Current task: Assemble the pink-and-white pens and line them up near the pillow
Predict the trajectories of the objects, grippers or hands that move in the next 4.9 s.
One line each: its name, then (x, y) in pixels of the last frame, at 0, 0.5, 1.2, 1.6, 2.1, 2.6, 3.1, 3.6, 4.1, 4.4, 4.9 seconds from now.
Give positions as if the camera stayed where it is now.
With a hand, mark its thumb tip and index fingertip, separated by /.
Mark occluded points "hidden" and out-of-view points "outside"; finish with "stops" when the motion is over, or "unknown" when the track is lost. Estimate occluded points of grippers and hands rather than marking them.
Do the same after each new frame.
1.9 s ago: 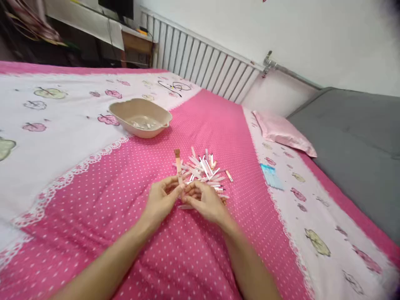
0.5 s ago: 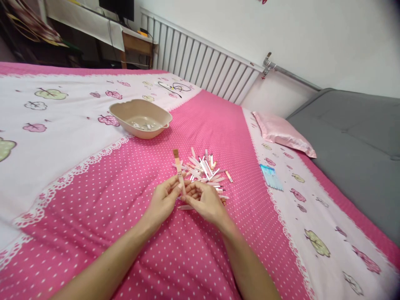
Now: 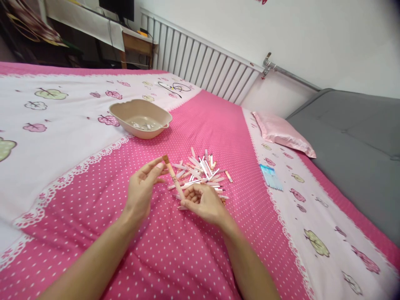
pink pen with brown top: (175, 179) (170, 187) (210, 154) (248, 166) (279, 191) (280, 197) (272, 183) (265, 170) stops
left hand: (165, 164)/(165, 158) (160, 163)/(157, 160) (194, 195)/(192, 193) (208, 219)/(205, 220) (209, 220)/(202, 221) stops
right hand: (181, 204)/(183, 200) (181, 207)/(182, 205) (210, 172)/(210, 171) (247, 179)/(245, 178) (283, 203)/(279, 202) (283, 208)/(279, 208) (273, 195)/(272, 194) (264, 178)/(266, 179) stops

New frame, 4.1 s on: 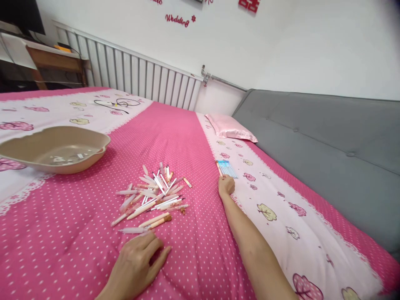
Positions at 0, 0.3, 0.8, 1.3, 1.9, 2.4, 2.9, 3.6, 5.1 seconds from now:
left hand: (163, 248)/(159, 255) (165, 247)/(160, 254) (165, 248)/(159, 256) (164, 249)/(158, 257) (164, 250)/(158, 258) (162, 266)/(156, 266) outside outside outside
right hand: (222, 177)/(222, 176) (222, 176)/(222, 174) (222, 176)/(222, 174) (222, 176)/(223, 174) (223, 182)/(230, 181) (227, 215)/(233, 210) (235, 238)/(242, 227) (240, 242)/(244, 233) (241, 241)/(242, 233)

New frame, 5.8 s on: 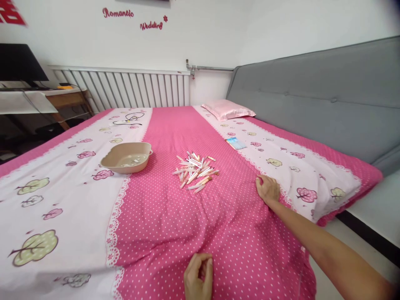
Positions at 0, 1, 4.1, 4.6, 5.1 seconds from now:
right hand: (258, 179)/(258, 176) (258, 179)/(258, 176) (255, 182)/(257, 180) (255, 183)/(257, 181) (248, 174)/(252, 170)

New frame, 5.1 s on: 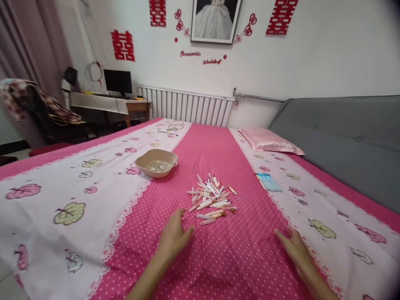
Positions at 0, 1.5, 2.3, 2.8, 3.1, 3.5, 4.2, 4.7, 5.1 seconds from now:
white pen refill: hidden (223, 191) (223, 191) (223, 188) (224, 189) (226, 183) (231, 172) (231, 172) (226, 174)
translucent pink pen barrel: hidden (210, 197) (210, 197) (210, 197) (212, 195) (215, 190) stops
left hand: (191, 225)/(186, 211) (197, 180)/(198, 180) (198, 192)/(199, 191) (207, 193)/(206, 197) (214, 202)/(211, 203) (220, 189)/(218, 192) (223, 188)/(223, 190) (224, 187)/(224, 190) (223, 185)/(224, 186)
right hand: (277, 228)/(285, 224) (231, 184)/(229, 183) (223, 192)/(226, 188) (221, 192)/(224, 188) (223, 193)/(225, 187) (225, 185)/(227, 177) (230, 175)/(237, 164) (229, 175)/(236, 164) (224, 177)/(228, 167)

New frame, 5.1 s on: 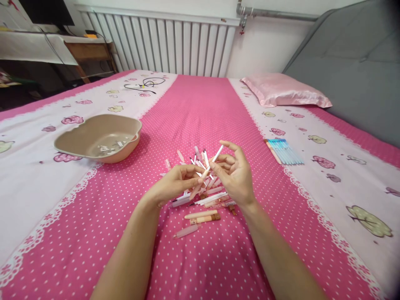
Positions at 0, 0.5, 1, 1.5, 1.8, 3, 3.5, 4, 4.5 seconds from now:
white pen refill: (214, 160) (200, 164) (199, 164) (197, 161) (191, 155) (195, 157) (207, 167) (210, 169) hidden
translucent pink pen barrel: (199, 185) (195, 178) (194, 176) (193, 174) (188, 170) (190, 172) (198, 175) (201, 178) (200, 180)
peach pen upper section with brown top: (206, 218) (206, 218) (202, 216) (203, 187) (219, 169) (225, 154) (227, 155) (222, 157) (216, 160)
cream pen barrel: (201, 214) (201, 214) (201, 214) (200, 202) (198, 210) stops
left hand: (208, 181)/(211, 180) (203, 172)/(206, 168) (201, 170)/(205, 166) (199, 168)/(202, 164) (195, 161)/(195, 157) (199, 165)/(198, 160) (208, 177)/(206, 175) (209, 183)/(207, 181) (208, 179)/(208, 180)
right hand: (212, 162)/(219, 141) (218, 171)/(214, 162) (200, 208)/(197, 212) (205, 187)/(204, 194) (221, 171)/(212, 165) (225, 157)/(225, 152) (228, 151)/(226, 150) (224, 154)/(222, 151) (212, 163)/(211, 156)

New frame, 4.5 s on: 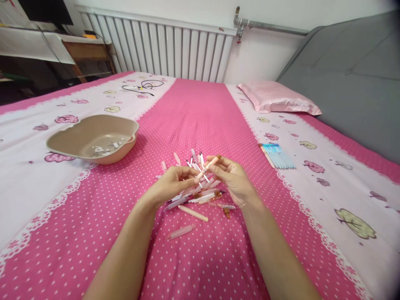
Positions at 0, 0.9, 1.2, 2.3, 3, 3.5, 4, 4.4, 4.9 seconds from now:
right hand: (208, 165)/(208, 159) (205, 170)/(203, 160) (203, 170)/(203, 161) (202, 172)/(202, 159) (204, 171)/(202, 156) (204, 170)/(201, 154) (202, 175)/(200, 158) (201, 175)/(200, 160) (201, 175)/(200, 161)

